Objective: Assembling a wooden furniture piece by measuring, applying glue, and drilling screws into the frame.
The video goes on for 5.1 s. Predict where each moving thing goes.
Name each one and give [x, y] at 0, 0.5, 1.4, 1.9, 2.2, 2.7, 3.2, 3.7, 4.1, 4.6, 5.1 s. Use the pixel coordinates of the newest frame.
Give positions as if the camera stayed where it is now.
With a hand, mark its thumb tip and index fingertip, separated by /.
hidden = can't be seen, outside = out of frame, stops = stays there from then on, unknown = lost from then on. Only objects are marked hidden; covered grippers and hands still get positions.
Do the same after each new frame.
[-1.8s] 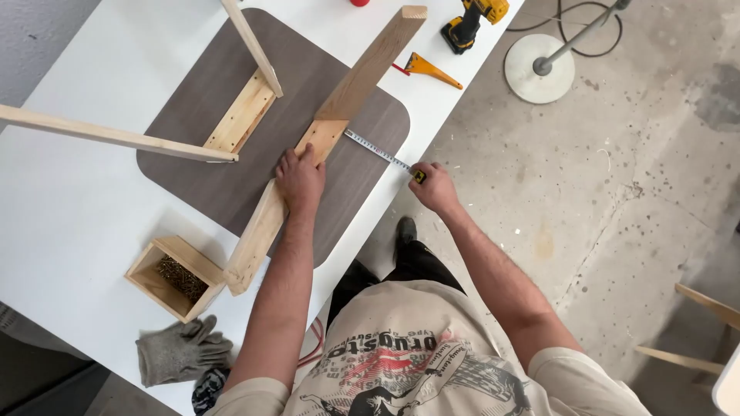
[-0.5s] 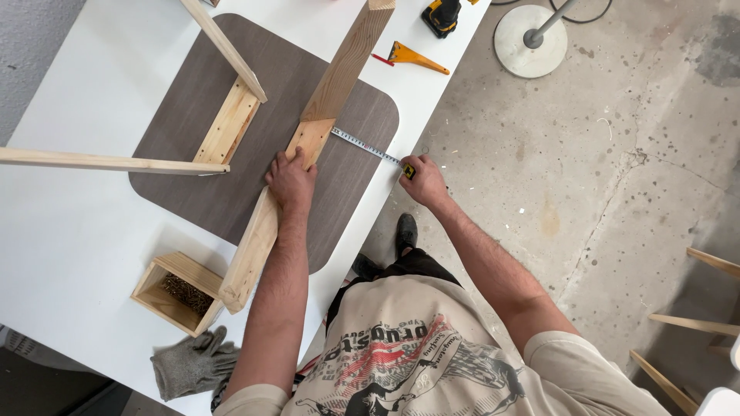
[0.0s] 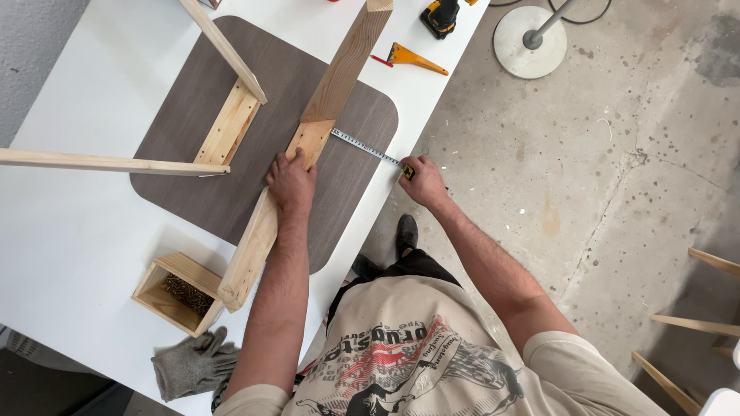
yellow and black tape measure: [407, 171] [386, 229] [376, 235] [376, 233] [379, 230] [406, 172] [405, 174] [436, 120] [405, 50] [390, 36] [388, 32]
right hand: [404, 178]/[403, 163] [378, 236]/[375, 226] [369, 242]/[366, 233] [368, 242]/[365, 232] [371, 238]/[368, 229] [405, 178]/[403, 164] [403, 179]/[402, 164] [436, 130]/[428, 116] [414, 49]/[397, 50] [400, 40]/[382, 42] [398, 36]/[379, 37]

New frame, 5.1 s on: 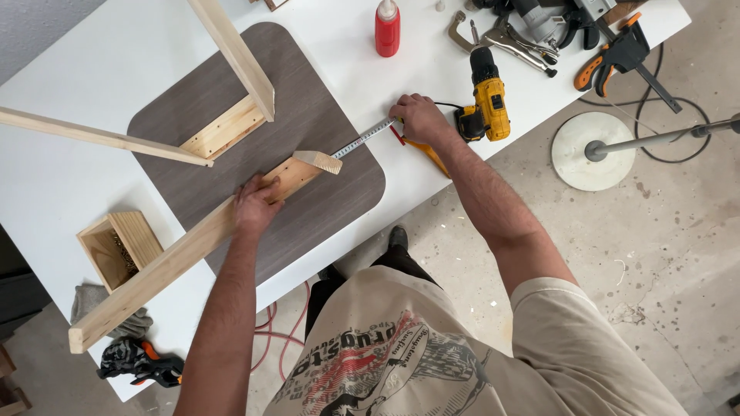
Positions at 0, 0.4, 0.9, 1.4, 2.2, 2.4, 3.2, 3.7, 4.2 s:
yellow and black tape measure: [400, 118] [404, 96] [397, 238] [359, 253] [356, 255] [335, 277] [288, 301] [290, 298] [328, 287]
wooden leg assembly with crosspiece: [282, 179] [278, 182] [271, 188] stops
left hand: [282, 203]/[279, 180] [284, 200]/[281, 182] [279, 198]/[278, 190] [276, 199]/[277, 189] [274, 198]/[276, 191] [269, 197]/[278, 187] [262, 200]/[276, 183] [271, 198]/[271, 179] [269, 197]/[273, 185]
right hand: [408, 126]/[391, 118] [404, 104]/[399, 89] [389, 239]/[392, 228] [351, 257]/[355, 247] [346, 259]/[350, 250] [327, 279]/[329, 269] [279, 301]/[283, 291] [282, 299]/[286, 290] [320, 293]/[319, 281]

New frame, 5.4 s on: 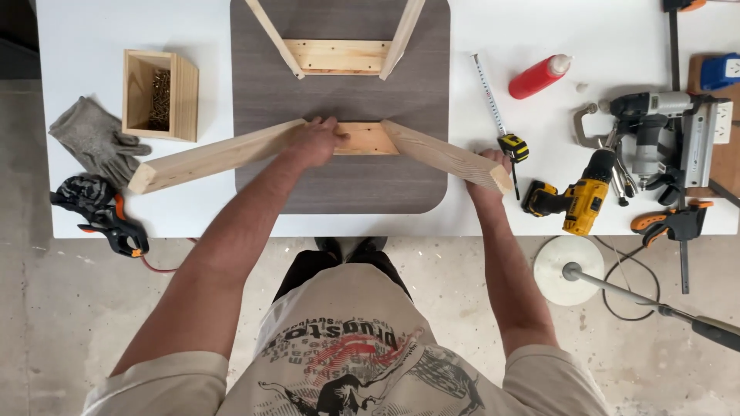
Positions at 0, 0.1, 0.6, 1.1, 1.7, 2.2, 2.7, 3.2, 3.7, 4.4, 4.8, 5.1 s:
wooden leg assembly with crosspiece: [353, 138] [351, 136] [346, 138] [342, 134] [346, 133] [344, 132] [335, 134] [336, 134] [343, 133] stops
short red pencil: hidden hidden [312, 174] hidden hidden hidden [305, 111] hidden hidden hidden hidden hidden
left hand: [332, 144]/[345, 142] [331, 143]/[345, 141] [340, 138]/[331, 135] [335, 133]/[330, 132] [344, 138]/[335, 137] [341, 146]/[339, 135] [338, 158]/[344, 132] [342, 159]/[346, 133] [346, 157]/[344, 141] [352, 159]/[344, 135] [356, 165]/[346, 136] [352, 166]/[345, 137]
right hand: [473, 157]/[480, 162] [466, 169]/[470, 171] [306, 165]/[309, 163] [300, 160]/[302, 167] [372, 157]/[374, 153] [383, 160]/[385, 157] [309, 106]/[304, 107] [326, 110]/[327, 112] [379, 105]/[382, 110] [432, 182]/[432, 177] [413, 121]/[408, 114] [400, 115]/[393, 110]

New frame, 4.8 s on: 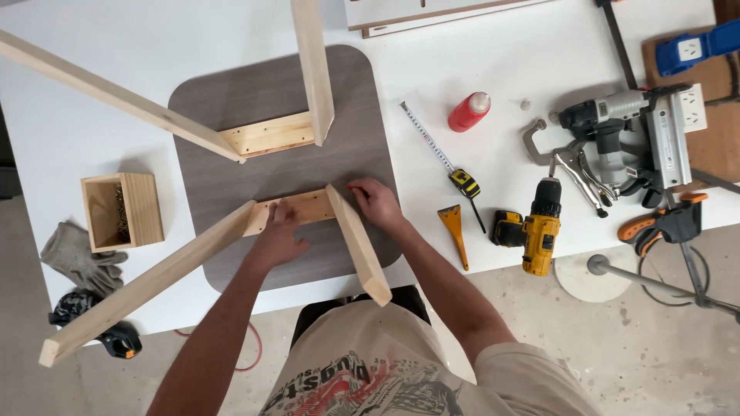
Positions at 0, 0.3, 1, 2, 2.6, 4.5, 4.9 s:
wooden leg assembly with crosspiece: [294, 210] [292, 211] [293, 210] [300, 206] [294, 211] outside outside
red glue bottle: [468, 112] [468, 112] [468, 112] [468, 112] [468, 112] outside outside
left hand: [307, 245]/[295, 216] [305, 245]/[296, 215] [307, 244]/[299, 213] [303, 225]/[296, 204] [296, 230]/[294, 206] outside outside
right hand: [355, 188]/[349, 183] [342, 184]/[335, 181] [360, 207]/[357, 204] [414, 213]/[414, 211] [427, 240]/[427, 235] outside outside

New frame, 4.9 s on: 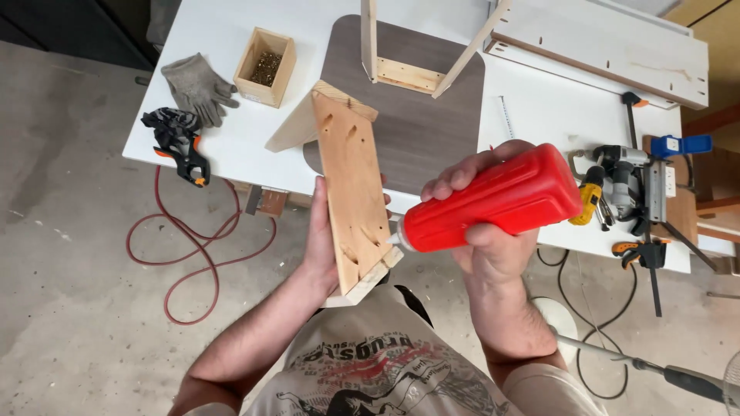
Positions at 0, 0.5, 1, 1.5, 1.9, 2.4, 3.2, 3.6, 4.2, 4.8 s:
wooden leg assembly with crosspiece: [353, 194] [369, 174] [363, 169] [355, 167] [355, 181] [377, 205] [369, 201] [365, 201] [366, 204] [360, 189]
red glue bottle: [488, 202] [443, 217] [431, 210] [453, 186] [500, 138] [452, 30] [464, 51] [477, 65] [459, 74] [426, 187]
left hand: [317, 183]/[372, 177] [336, 161]/[390, 161] [329, 160]/[382, 160] [321, 150]/[370, 152] [321, 160]/[372, 166] [344, 184]/[407, 197] [336, 178]/[400, 192] [332, 177]/[392, 184] [332, 179]/[396, 191] [331, 173]/[380, 177]
right hand: [471, 240]/[498, 152] [412, 246]/[430, 181] [398, 237]/[419, 178] [422, 197]/[444, 151] [482, 140]/[507, 94] [432, 13]/outside [442, 35]/[469, 15] [454, 52]/[478, 30] [435, 68]/[458, 43] [400, 198]/[405, 163]

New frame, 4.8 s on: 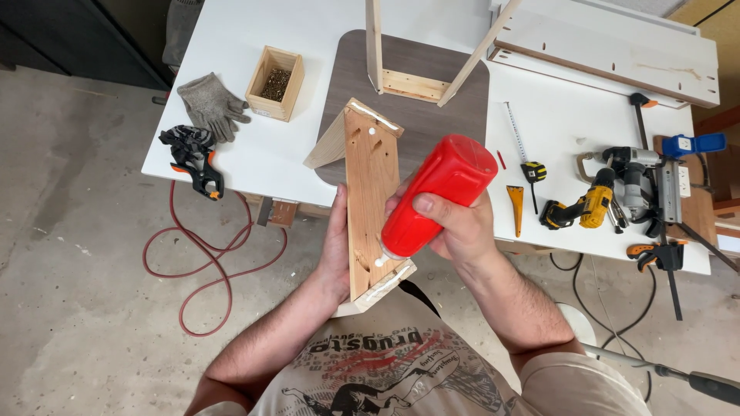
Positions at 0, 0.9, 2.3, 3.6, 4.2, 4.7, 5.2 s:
wooden leg assembly with crosspiece: [373, 200] [386, 213] [372, 205] [331, 190] [341, 118] [391, 85] [403, 98]
red glue bottle: [438, 196] [451, 119] [464, 165] [483, 201] [556, 131] [560, 116] [566, 94]
left hand: [346, 185]/[392, 187] [355, 199]/[405, 202] [341, 190]/[390, 197] [299, 176]/[355, 171] [320, 113]/[354, 106] [377, 80]/[399, 80] [402, 117]/[409, 84]
right hand: [414, 208]/[417, 174] [427, 109]/[448, 87] [444, 162]/[461, 134] [497, 193]/[473, 195] [558, 131]/[548, 130] [562, 134]/[527, 130] [482, 148]/[483, 147]

